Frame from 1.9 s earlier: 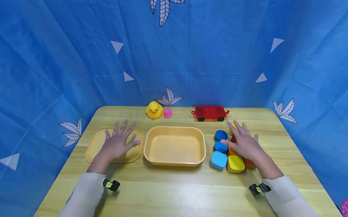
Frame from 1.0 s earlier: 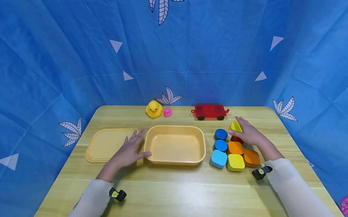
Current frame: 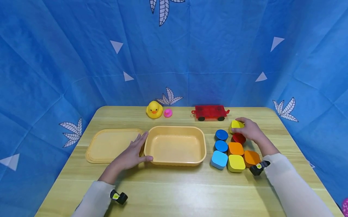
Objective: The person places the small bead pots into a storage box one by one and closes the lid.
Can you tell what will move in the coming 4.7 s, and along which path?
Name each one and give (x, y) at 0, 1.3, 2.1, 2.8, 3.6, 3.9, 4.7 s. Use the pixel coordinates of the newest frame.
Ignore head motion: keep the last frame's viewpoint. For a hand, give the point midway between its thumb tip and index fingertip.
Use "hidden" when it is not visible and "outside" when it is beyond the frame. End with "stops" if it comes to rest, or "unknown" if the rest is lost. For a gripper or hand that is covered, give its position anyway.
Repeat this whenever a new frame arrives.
yellow square bead pot: (237, 126) (195, 123) (164, 136) (158, 138) stops
right hand: (234, 124) (191, 123) (162, 135) (157, 137) (160, 137) (162, 137) (165, 135)

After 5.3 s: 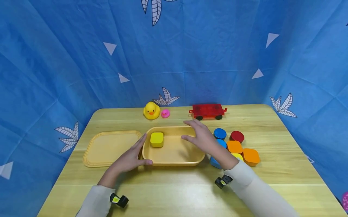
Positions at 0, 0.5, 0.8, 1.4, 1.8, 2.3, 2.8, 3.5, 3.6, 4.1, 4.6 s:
dark blue round bead pot: (220, 133) (220, 133) (220, 133) (218, 132) (218, 131) (209, 129) (195, 130) (176, 136) (174, 138) (170, 139) (170, 140)
right hand: (183, 129) (205, 126) (213, 129) (215, 131) (215, 129) (205, 126) (190, 128) (173, 135) (171, 136) (168, 138) (168, 138)

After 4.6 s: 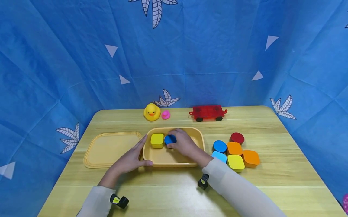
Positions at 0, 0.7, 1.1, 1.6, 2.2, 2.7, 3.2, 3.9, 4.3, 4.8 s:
light blue square bead pot: (220, 157) (220, 157) (220, 157) (220, 157) (220, 157) (220, 157) (219, 159) (218, 156) (217, 148) (211, 140)
right hand: (168, 139) (173, 137) (180, 136) (190, 138) (213, 150) (219, 158) (220, 160) (220, 156) (219, 147) (212, 138)

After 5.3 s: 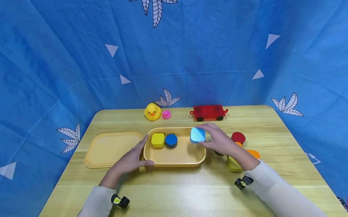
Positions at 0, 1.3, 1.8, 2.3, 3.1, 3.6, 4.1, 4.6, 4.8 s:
light blue square bead pot: (197, 136) (184, 140) stops
dark blue round bead pot: (218, 153) (218, 153) (218, 153) (218, 153) (218, 153) (218, 153) (218, 153) (223, 146) (222, 146)
orange square bead pot: (254, 154) (254, 154) (254, 154) (254, 154) (254, 154) (254, 154) (254, 154) (262, 157) (263, 158)
right hand: (198, 135) (184, 138) (184, 138) (184, 138) (198, 137) (216, 143) (219, 146) stops

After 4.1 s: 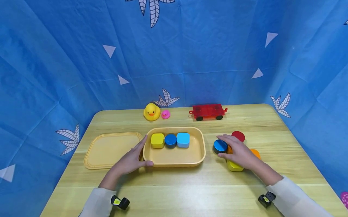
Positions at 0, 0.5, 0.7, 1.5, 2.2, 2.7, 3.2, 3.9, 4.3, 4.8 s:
dark blue round bead pot: (220, 146) (220, 147) (220, 147) (219, 144) (206, 134) (197, 135) (194, 138) (193, 140) stops
orange square bead pot: (256, 154) (260, 157) stops
right hand: (218, 145) (220, 145) (219, 145) (218, 142) (206, 133) (197, 133) (194, 138) (193, 139) (192, 139) (198, 137)

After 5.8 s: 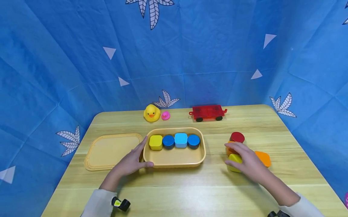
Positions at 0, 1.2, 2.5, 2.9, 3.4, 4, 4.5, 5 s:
yellow square bead pot: (234, 163) (234, 163) (206, 148) (187, 147) (168, 152) (157, 155) stops
right hand: (225, 153) (234, 163) (206, 147) (187, 146) (168, 151) (158, 155) stops

